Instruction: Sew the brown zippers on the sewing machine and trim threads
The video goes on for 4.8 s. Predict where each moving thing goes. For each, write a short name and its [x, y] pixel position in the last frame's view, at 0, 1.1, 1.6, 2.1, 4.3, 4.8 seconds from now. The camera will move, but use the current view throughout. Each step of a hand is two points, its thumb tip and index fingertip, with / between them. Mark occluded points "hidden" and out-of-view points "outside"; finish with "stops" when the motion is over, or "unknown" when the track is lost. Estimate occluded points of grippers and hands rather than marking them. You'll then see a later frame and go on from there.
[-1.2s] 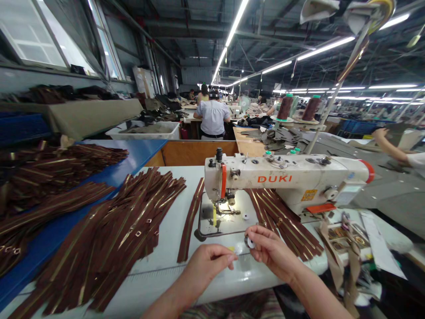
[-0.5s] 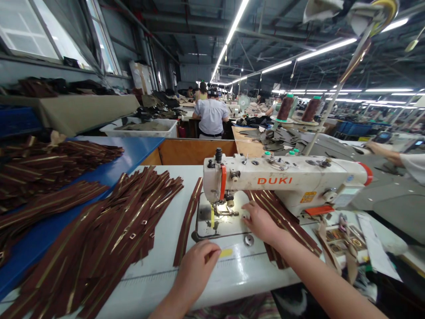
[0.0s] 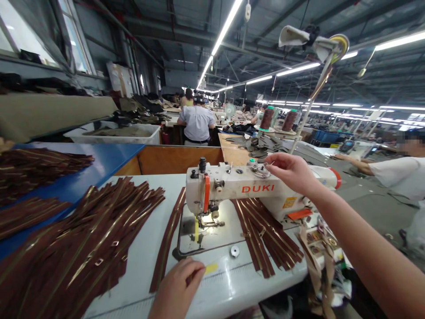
right hand: [265, 170]/[262, 168] [284, 171]/[277, 169] [319, 211]/[319, 206] unknown

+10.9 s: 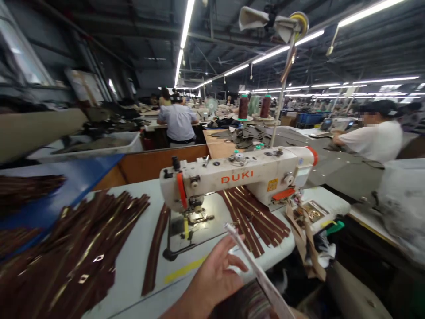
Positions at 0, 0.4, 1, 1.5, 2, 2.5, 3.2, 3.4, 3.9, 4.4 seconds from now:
white fabric scrap: [259, 275] [207, 296] [200, 290] [197, 292] [186, 299] [195, 281] [200, 268] [199, 261] [198, 259] [194, 266]
left hand: [239, 282]/[238, 237] [194, 247]/[194, 255] [183, 261]/[185, 244] [188, 262]/[185, 250] [178, 250]/[179, 251] [184, 236]/[181, 239] [181, 225]/[184, 233] [184, 221]/[186, 225] [182, 221]/[185, 224] [180, 244]/[188, 247]

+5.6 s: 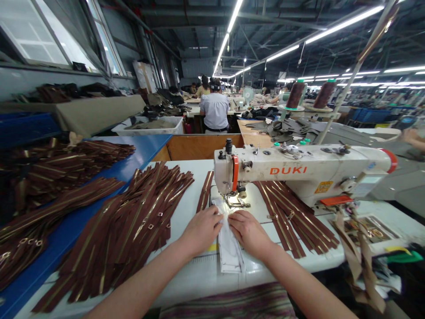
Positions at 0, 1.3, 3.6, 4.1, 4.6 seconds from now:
white fabric scrap: [228, 237] [225, 221] hidden [391, 204] [391, 204]
brown zipper with gold teeth: [204, 197] [204, 197] [204, 197] [199, 209] [182, 227]
left hand: [221, 223]/[223, 223] [222, 220]/[223, 211] [184, 263]/[189, 252] [191, 250]/[198, 243] [164, 228]/[167, 231]

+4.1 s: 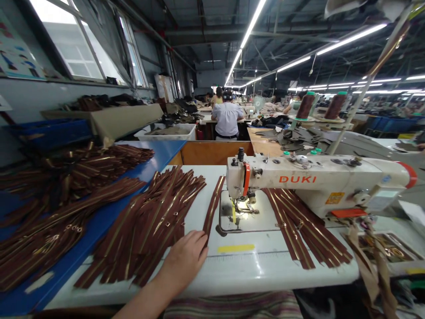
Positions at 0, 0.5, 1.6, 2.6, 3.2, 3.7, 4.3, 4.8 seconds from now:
brown zipper with gold teeth: [211, 211] [197, 225] [210, 273] [183, 238] [180, 238] [180, 240] stops
left hand: [203, 248]/[209, 243] [183, 224]/[184, 227] [191, 288]/[184, 299] [228, 230]/[231, 233] [232, 229]/[235, 232] stops

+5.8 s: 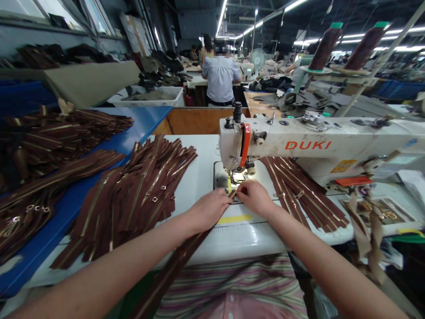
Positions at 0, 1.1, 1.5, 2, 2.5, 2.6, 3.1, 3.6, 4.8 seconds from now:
brown zipper with gold teeth: [182, 255] [230, 234] [234, 238] [233, 238] [235, 238] [236, 238] [235, 237] [235, 237] [239, 231]
left hand: [226, 203]/[231, 209] [228, 203]/[236, 200] [229, 200]/[236, 196] [228, 200]/[235, 194] [228, 194]/[234, 188] [228, 193]/[234, 187] [229, 191]/[235, 188] [229, 190]/[235, 188] [239, 243]/[247, 232]
right hand: [240, 193]/[238, 197] [240, 189]/[236, 190] [237, 204]/[233, 203] [237, 205]/[235, 205] [236, 197]/[236, 199] [236, 196]/[236, 198] [236, 195]/[236, 198] [236, 195]/[236, 198] [247, 217]/[238, 216]

